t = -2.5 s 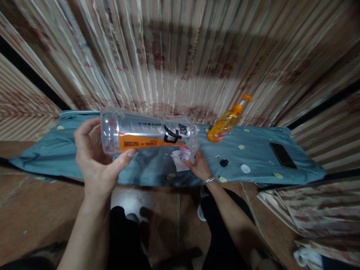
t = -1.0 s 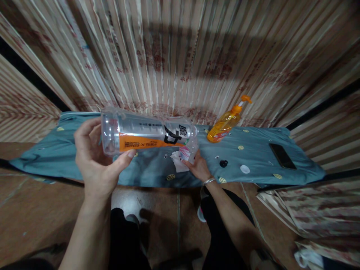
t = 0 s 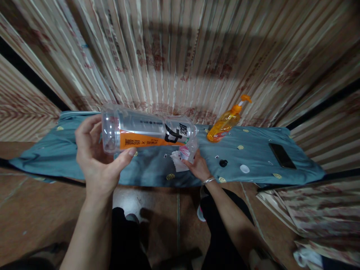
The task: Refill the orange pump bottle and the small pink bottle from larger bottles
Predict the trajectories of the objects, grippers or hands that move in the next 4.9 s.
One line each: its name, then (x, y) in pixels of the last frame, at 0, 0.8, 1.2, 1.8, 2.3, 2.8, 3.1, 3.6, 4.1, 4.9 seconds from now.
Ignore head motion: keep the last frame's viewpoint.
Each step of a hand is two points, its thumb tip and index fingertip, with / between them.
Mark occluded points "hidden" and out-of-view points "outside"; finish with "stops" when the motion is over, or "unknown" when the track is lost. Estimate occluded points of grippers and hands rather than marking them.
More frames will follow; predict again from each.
left hand: (141, 152)/(104, 117) (142, 153)/(104, 116) (142, 153)/(103, 115) (141, 149)/(102, 111) (141, 150)/(103, 113) (141, 151)/(104, 116) (141, 149)/(103, 115) (141, 149)/(104, 114) (141, 148)/(105, 114) (140, 144)/(107, 113)

